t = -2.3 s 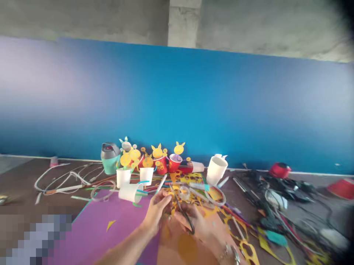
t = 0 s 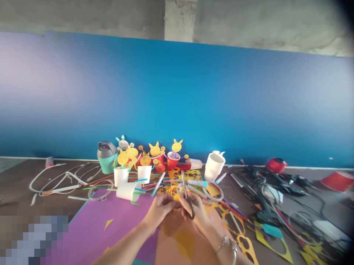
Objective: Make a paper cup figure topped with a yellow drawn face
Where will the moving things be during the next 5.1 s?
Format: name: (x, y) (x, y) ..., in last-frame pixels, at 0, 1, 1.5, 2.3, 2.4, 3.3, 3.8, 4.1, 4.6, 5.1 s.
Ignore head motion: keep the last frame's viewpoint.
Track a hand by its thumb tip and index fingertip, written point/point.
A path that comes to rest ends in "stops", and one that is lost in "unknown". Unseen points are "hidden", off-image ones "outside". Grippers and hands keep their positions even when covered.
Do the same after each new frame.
black-handled scissors: (186, 197) (184, 200) (182, 202) (180, 206) stops
left hand: (179, 201)/(175, 206) (172, 194)/(168, 199) (174, 197)/(170, 201) (170, 193)/(165, 196) stops
right hand: (178, 198)/(180, 201) (176, 203)/(176, 203) (173, 207)/(174, 210) (172, 213)/(176, 214) (172, 212)/(176, 214) (171, 209)/(174, 213) (171, 209)/(174, 213) (172, 205)/(173, 214) (174, 203)/(176, 216) (175, 205)/(177, 216)

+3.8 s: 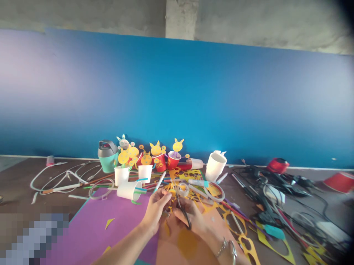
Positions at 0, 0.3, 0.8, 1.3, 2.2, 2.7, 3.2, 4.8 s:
black-handled scissors: (181, 207) (181, 207) (181, 206) (181, 206) (180, 206) (181, 206) (188, 207) (188, 203)
small yellow paper cutout: (173, 197) (173, 197) (173, 197) (172, 196) (172, 196) (172, 195) (168, 189) (175, 230)
left hand: (171, 193)/(167, 197) (172, 194)/(167, 198) (172, 193)/(167, 196) (171, 193)/(166, 196) (171, 193)/(165, 196) (170, 193)/(165, 196) (168, 188)/(164, 189) (165, 216)/(166, 221)
right hand: (172, 209)/(175, 213) (173, 205)/(174, 214) (175, 203)/(176, 216) (176, 204)/(178, 216) (173, 208)/(178, 215) (173, 207)/(177, 216) (182, 205)/(182, 201) unknown

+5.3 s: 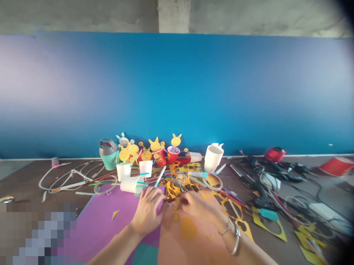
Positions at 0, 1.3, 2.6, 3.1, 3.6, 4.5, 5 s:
white marker with teal end: (160, 177) (160, 177) (178, 170) (188, 185) (195, 180) (198, 189) (203, 199)
large yellow paper circle: (188, 228) (188, 228) (188, 228) (188, 228) (188, 228) (185, 217) (186, 227)
left hand: (165, 202)/(167, 200) (169, 217)/(178, 219) (166, 181)/(171, 177) (175, 191)/(178, 186) (177, 216)/(183, 210) (183, 232)/(189, 224) (191, 247)/(187, 227)
right hand: (184, 204)/(181, 208) (185, 201)/(179, 202) (184, 180)/(182, 185) (191, 174)/(184, 181) (195, 172)/(189, 175) (205, 186)/(193, 186) (198, 192)/(189, 192)

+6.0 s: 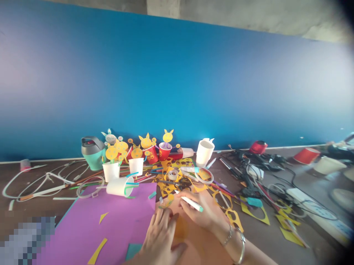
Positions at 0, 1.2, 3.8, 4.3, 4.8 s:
white marker with teal end: (192, 203) (188, 205) (194, 196) (196, 193) (194, 197)
large yellow paper circle: (180, 227) (178, 222) (182, 207) stops
left hand: (181, 244)/(179, 217) (173, 230)/(175, 214) (176, 231)/(182, 219) (177, 235)/(182, 219) (171, 229)/(179, 216)
right hand: (183, 202)/(175, 198) (185, 207)/(175, 201) (186, 194)/(188, 199) (187, 189)/(191, 199) (185, 194)/(189, 200)

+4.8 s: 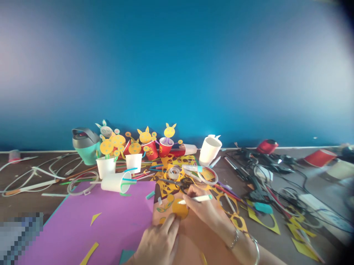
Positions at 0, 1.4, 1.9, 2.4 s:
left hand: (170, 233)/(179, 218) (164, 239)/(177, 223) (172, 231)/(176, 222) (173, 231)/(176, 221)
right hand: (186, 196)/(191, 203) (181, 190)/(183, 199) (186, 195)/(188, 201) (185, 197)/(187, 203)

